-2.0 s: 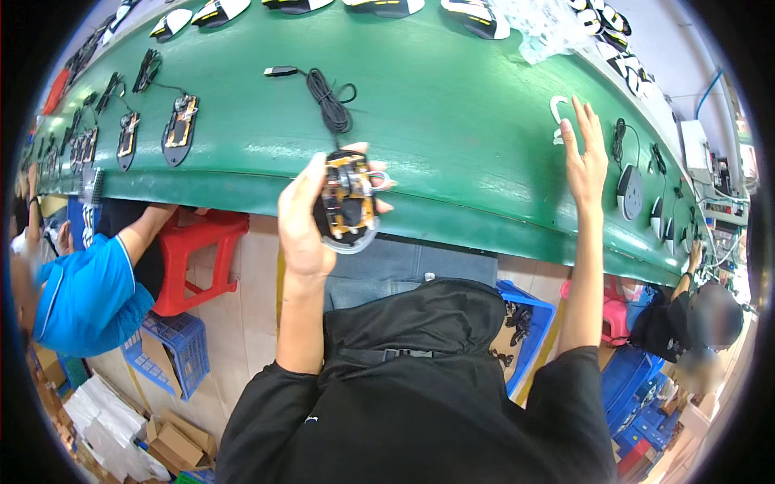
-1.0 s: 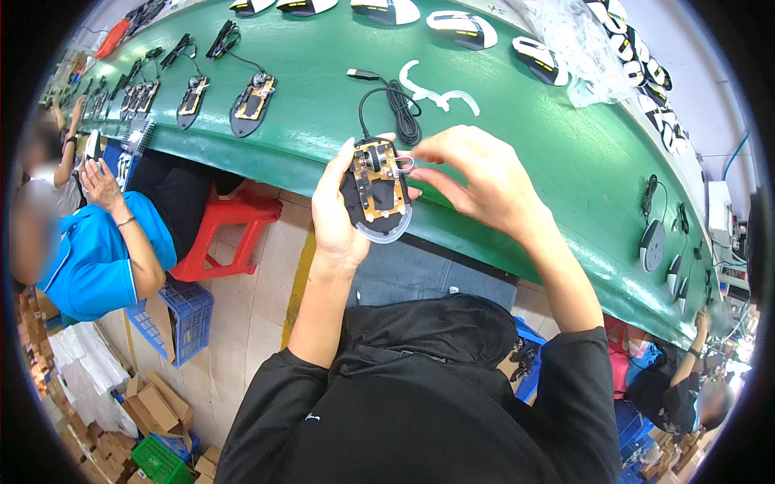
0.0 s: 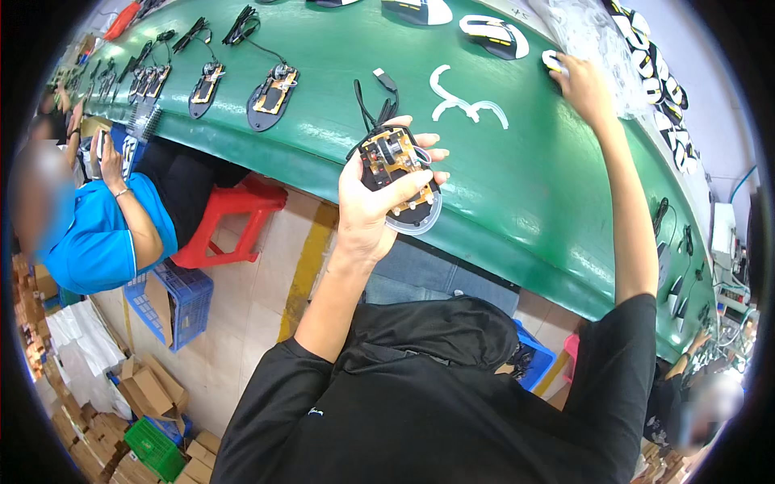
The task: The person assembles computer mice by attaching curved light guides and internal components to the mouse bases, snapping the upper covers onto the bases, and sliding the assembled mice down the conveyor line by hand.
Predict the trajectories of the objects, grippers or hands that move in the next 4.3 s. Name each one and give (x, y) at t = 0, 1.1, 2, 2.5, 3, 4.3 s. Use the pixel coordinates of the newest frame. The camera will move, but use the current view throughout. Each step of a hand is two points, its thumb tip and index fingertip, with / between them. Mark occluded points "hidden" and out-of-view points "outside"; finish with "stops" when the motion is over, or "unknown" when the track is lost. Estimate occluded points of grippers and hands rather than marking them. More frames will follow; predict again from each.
black wired mouse base with circuit board: (402, 179) (414, 178) (426, 202) (680, 222) (634, 248) (634, 248)
black wired mouse base with circuit board: (272, 96) (272, 96) (272, 96) (272, 96) (293, 94) (386, 192)
white and black mouse cover: (557, 67) (426, 170) (415, 220) (695, 217) (620, 253) (620, 253)
left hand: (422, 168)/(408, 119) (407, 144)/(428, 115) (385, 233)/(421, 191) (345, 139)/(355, 155) (321, 81)/(309, 78) (381, 167)/(397, 175)
right hand: (555, 71)/(561, 55) (417, 206)/(428, 154) (431, 256)/(445, 197) (697, 250)/(707, 223) (560, 147)/(568, 133) (392, 161)/(404, 161)

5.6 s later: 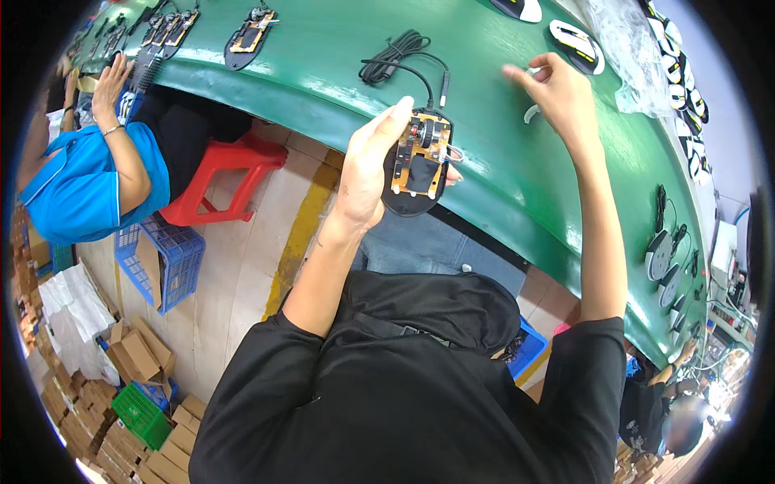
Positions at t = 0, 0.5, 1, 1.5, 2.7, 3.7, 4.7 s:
black wired mouse base with circuit board: (419, 161) (421, 146) (446, 132) (454, 125) (452, 131) (437, 144) (436, 148)
white and black mouse cover: (576, 46) (576, 46) (576, 46) (576, 46) (576, 46) (576, 46) (591, 68)
curved translucent light guide: (530, 73) (525, 68) (502, 156) (497, 166) (468, 186) (435, 196) (444, 200)
left hand: (399, 105)/(438, 124) (379, 94)/(443, 85) (423, 113)/(444, 94) (479, 168)/(420, 69) (428, 124)/(414, 74) (398, 86)/(461, 84) (407, 85)/(473, 101)
right hand: (513, 64)/(535, 68) (518, 60)/(531, 52) (530, 134)/(534, 124) (494, 150)/(497, 142) (481, 162)/(481, 161) (463, 183)/(468, 179) (601, 79)/(589, 49)

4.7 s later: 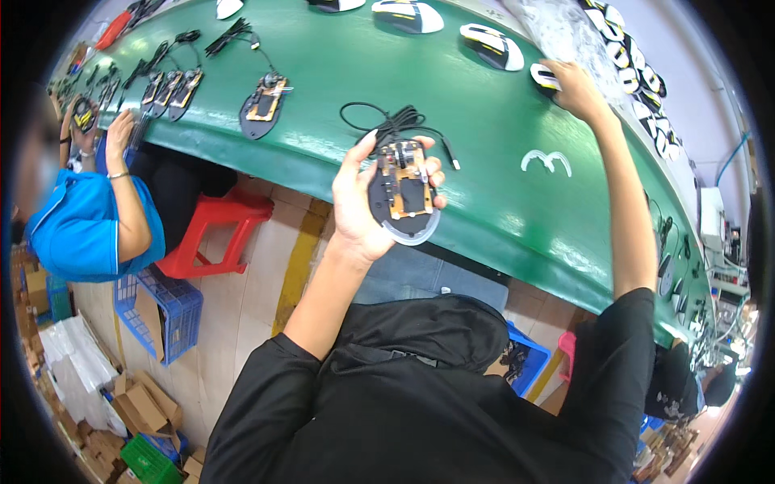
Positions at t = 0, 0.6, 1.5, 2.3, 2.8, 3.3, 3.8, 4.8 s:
black wired mouse base with circuit board: (403, 190) (402, 183) (404, 196) (658, 218) (639, 242) stops
black wired mouse base with circuit board: (263, 105) (263, 105) (263, 105) (263, 105) (286, 98) (320, 132) (347, 149) (373, 164)
white and black mouse cover: (547, 80) (417, 154) (414, 176) (667, 218) (632, 242) stops
curved translucent light guide: (534, 154) (534, 154) (534, 154) (534, 154) (508, 121) (420, 80) (389, 132) (353, 203)
curved translucent light guide: (561, 156) (561, 156) (561, 156) (561, 156) (480, 105) (428, 81) (479, 110) (479, 110)
left hand: (369, 134)/(432, 139) (366, 131)/(405, 126) (371, 158)/(410, 132) (294, 113)/(269, 103) (303, 107)/(262, 94) (337, 122)/(332, 105) (356, 160)/(329, 119) (354, 149)/(379, 125)
right hand: (559, 89)/(543, 61) (420, 168)/(421, 126) (431, 224)/(445, 175) (655, 224)/(672, 216) (482, 140)/(508, 108) (429, 87)/(430, 76) (455, 135)/(456, 131) (416, 188)/(418, 191)

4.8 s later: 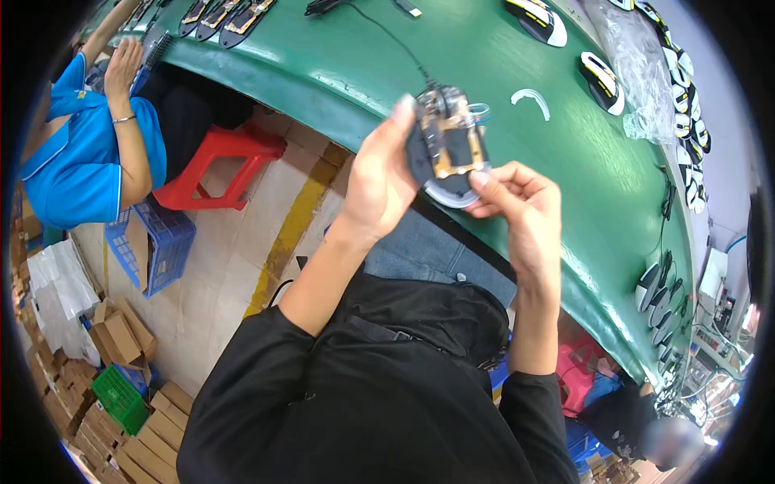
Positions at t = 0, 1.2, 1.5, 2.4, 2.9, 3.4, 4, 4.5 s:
black wired mouse base with circuit board: (447, 143) (416, 169) (421, 167) (443, 149) (444, 145) (452, 159) (504, 185) (711, 265)
white and black mouse cover: (602, 82) (602, 82) (602, 82) (602, 82) (594, 118) (486, 148) (495, 200) (723, 268)
curved translucent light guide: (452, 202) (408, 227) (415, 226) (447, 204) (449, 196) hidden hidden hidden
left hand: (422, 117)/(449, 97) (397, 110)/(430, 126) (388, 100)/(440, 117) (459, 129)/(442, 95) (417, 93)/(460, 88) (413, 88)/(475, 96) (418, 169)/(463, 129) (430, 120)/(432, 121)
right hand: (473, 176)/(473, 180) (424, 119)/(432, 113) (474, 173)/(480, 141) (569, 89)/(568, 66) (586, 116)/(598, 97) (449, 161)/(466, 115) (466, 231)/(509, 169) (706, 286)/(717, 282)

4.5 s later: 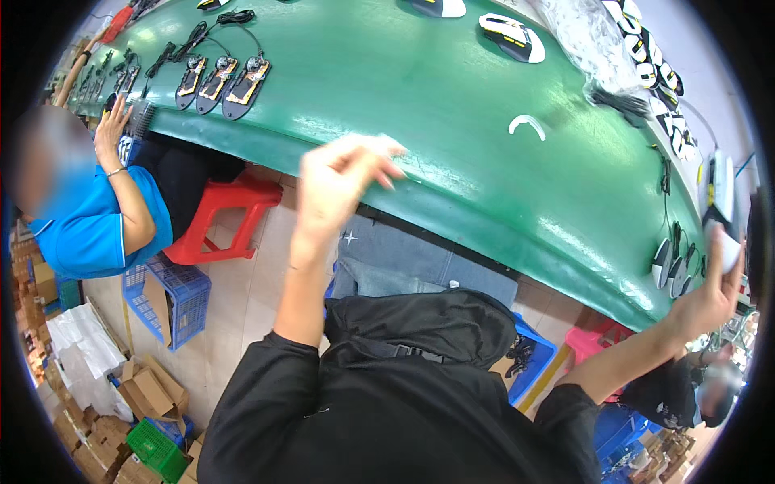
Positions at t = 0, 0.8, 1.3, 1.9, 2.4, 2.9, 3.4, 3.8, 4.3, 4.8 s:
black wired mouse base with circuit board: (711, 208) (644, 219) stops
black wired mouse base with circuit board: (246, 87) (284, 102) (401, 158) (427, 139) (413, 139) (421, 145) (388, 185) (368, 189) (368, 195) (365, 184)
white and black mouse cover: (723, 206) (634, 219) stops
curved translucent light guide: (528, 120) (505, 105) (483, 177) (462, 175) (453, 170) (444, 199) (380, 236) (357, 237) (357, 240) (353, 231)
left hand: (381, 146)/(388, 146) (305, 84)/(285, 78) (370, 149)/(383, 107) (414, 148)/(377, 99) (439, 179)/(375, 100) (433, 190)/(377, 98) (366, 131)/(423, 136) (357, 138)/(398, 143) (361, 143)/(400, 146) (351, 141)/(392, 141)
right hand: (712, 232)/(724, 224) (499, 121)/(498, 109) (466, 172)/(466, 157) (464, 170)/(463, 166) (454, 168)/(453, 160) (453, 176)/(452, 175) (455, 152)/(457, 161) (377, 117)/(386, 116) (394, 137)/(410, 132) (396, 133)/(404, 121)

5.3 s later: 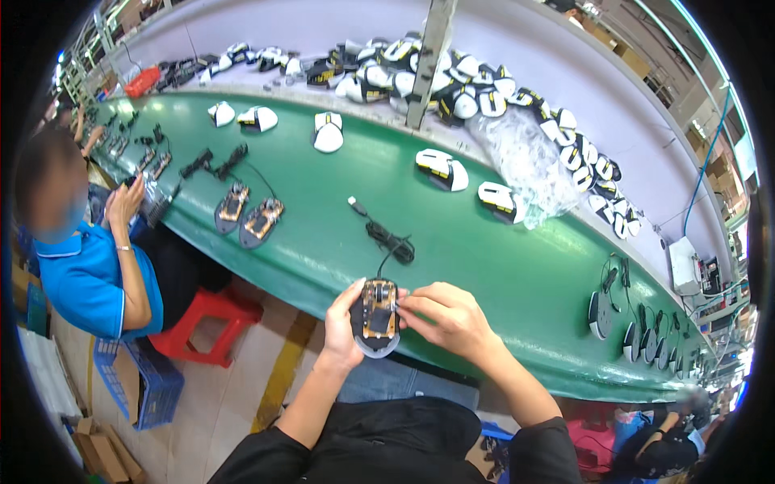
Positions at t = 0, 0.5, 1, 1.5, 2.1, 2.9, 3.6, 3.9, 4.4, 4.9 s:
black wired mouse base with circuit board: (378, 316) (377, 327) (369, 303) (383, 301) (393, 283) (388, 279) (391, 306) (394, 313) (562, 278) (560, 304)
black wired mouse base with circuit board: (260, 221) (260, 221) (260, 221) (260, 221) (260, 221) (260, 221) (260, 221) (260, 221) (260, 221) (316, 236)
white and black mouse cover: (501, 201) (501, 201) (501, 201) (491, 206) (455, 254) (403, 269) (394, 298) (399, 306) (555, 279) (550, 309)
curved translucent light guide: (378, 353) (368, 358) (377, 336) (380, 340) (395, 327) hidden hidden hidden hidden hidden
left hand: (354, 280)/(386, 283) (368, 284)/(393, 294) (382, 276)/(370, 249) (347, 255)/(394, 248) (368, 248)/(407, 244) (408, 267)/(405, 239) (397, 276)/(402, 261) (393, 283)/(407, 274) (311, 234)/(287, 209) (341, 238)/(314, 220)
right hand: (408, 315)/(409, 302) (401, 326)/(410, 312) (390, 296)/(393, 294) (498, 222)/(500, 196) (447, 270)/(461, 239) (404, 306)/(415, 268) (401, 322)/(420, 283) (407, 331)/(418, 288) (547, 293)/(564, 269) (479, 277)/(490, 250)

